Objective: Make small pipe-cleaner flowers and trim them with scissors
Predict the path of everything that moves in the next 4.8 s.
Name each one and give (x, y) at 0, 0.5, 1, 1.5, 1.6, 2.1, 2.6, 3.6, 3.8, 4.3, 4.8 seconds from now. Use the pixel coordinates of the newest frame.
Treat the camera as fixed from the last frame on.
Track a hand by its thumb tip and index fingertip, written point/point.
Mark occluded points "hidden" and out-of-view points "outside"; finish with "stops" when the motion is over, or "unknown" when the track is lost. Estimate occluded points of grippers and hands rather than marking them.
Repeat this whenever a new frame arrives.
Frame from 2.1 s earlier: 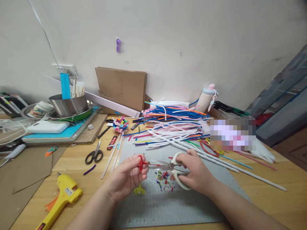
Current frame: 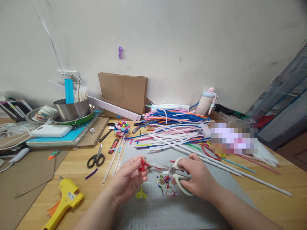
white-handled scissors: (172, 171) (172, 170) (173, 168) (173, 169) (174, 168) (177, 161) (175, 167) (173, 171) stops
left hand: (143, 160)/(145, 162) (143, 161)/(144, 161) (142, 158)/(144, 160) (139, 157)/(141, 157) (140, 157)/(142, 156) (145, 161)/(146, 157) (142, 160)/(145, 162) (146, 165)/(147, 167) stops
right hand: (180, 177)/(182, 174) (181, 175)/(182, 174) (177, 174)/(184, 175) (178, 177)/(181, 173) (177, 175)/(181, 171) (179, 170)/(182, 165) (180, 174)/(182, 169) (177, 178)/(180, 173) (177, 178)/(181, 173) (176, 180)/(180, 174) (175, 183)/(182, 176)

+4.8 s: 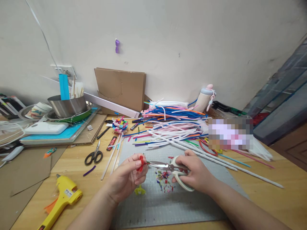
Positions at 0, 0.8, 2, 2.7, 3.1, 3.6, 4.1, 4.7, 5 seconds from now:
white-handled scissors: (172, 167) (180, 158) (183, 170) (176, 165) (181, 168) (186, 174) (191, 170) (199, 164) (204, 168)
red pipe-cleaner flower: (142, 163) (144, 164) (130, 157) stops
left hand: (143, 162)/(144, 162) (149, 165)/(149, 163) (128, 157)/(130, 155) (136, 161)/(138, 157) (155, 181)/(157, 174) (180, 176)/(177, 171) (182, 172)/(178, 169) (171, 173)/(167, 175) (163, 183)/(159, 167)
right hand: (173, 178)/(180, 171) (182, 163)/(188, 161) unknown

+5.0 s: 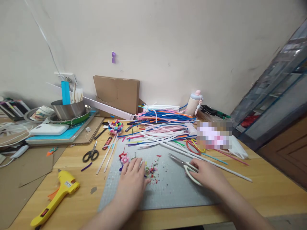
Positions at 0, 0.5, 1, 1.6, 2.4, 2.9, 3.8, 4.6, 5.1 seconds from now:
pile of colorful pipe-cleaner trimmings: (153, 173) (153, 173) (153, 175) (154, 182) (154, 179) stops
left hand: (148, 177)/(146, 163) (165, 198)/(149, 171) (137, 189)/(133, 170) (138, 198)/(138, 178) (152, 193)/(144, 170) (141, 188)/(143, 190) (154, 176)/(157, 163) (154, 180)/(158, 175) (161, 185)/(161, 170)
right hand: (190, 170)/(193, 169) (185, 163)/(184, 162) (151, 156)/(144, 156) (161, 177)/(148, 176) (154, 160)/(143, 162) (151, 193)/(152, 158) (179, 144)/(161, 137) (184, 160)/(167, 157) (188, 159)/(170, 155)

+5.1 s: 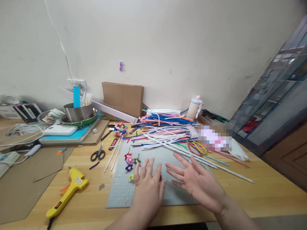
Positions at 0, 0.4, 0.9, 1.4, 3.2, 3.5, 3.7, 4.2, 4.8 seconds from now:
pile of colorful pipe-cleaner trimmings: (159, 176) (159, 176) (159, 176) (159, 176) (159, 176) (159, 176) (160, 175) (157, 178) (168, 164)
left hand: (166, 180)/(165, 166) (160, 176)/(159, 179) (137, 171)/(141, 166) (166, 203)/(156, 178) (162, 181)/(153, 167) (162, 180)/(159, 172) (155, 178)/(157, 170) (140, 185)/(144, 176) (159, 172)/(163, 169)
right hand: (190, 155)/(173, 153) (174, 165)/(168, 158) (162, 191)/(159, 165) (167, 165)/(162, 162) unknown

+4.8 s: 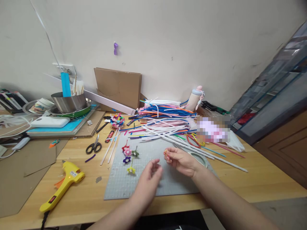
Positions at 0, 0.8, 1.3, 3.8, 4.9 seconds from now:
white-handled scissors: (197, 157) (197, 157) (197, 157) (185, 153) (188, 160)
pile of colorful pipe-cleaner trimmings: (167, 157) (147, 158) (146, 158) hidden hidden
left hand: (158, 165)/(162, 161) (146, 146)/(149, 147) (145, 147)/(149, 145) unknown
right hand: (165, 152)/(165, 155) (156, 159)/(147, 147) (167, 155)/(155, 146) (184, 148)/(182, 146) (196, 165)/(190, 157)

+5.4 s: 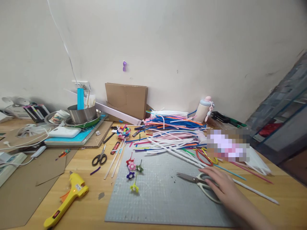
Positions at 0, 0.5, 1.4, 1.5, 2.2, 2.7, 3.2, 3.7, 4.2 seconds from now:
yellow pipe-cleaner flower: (135, 188) (135, 188) (135, 188) (135, 188) (134, 190) (125, 175) hidden hidden hidden
right hand: (206, 179)/(199, 172) (194, 156)/(189, 153) (183, 144)/(179, 141) (180, 146)/(177, 144) (141, 169)/(139, 168) (141, 172)/(138, 168) (136, 160)/(135, 159) (133, 153)/(134, 158) (136, 171)/(131, 173)

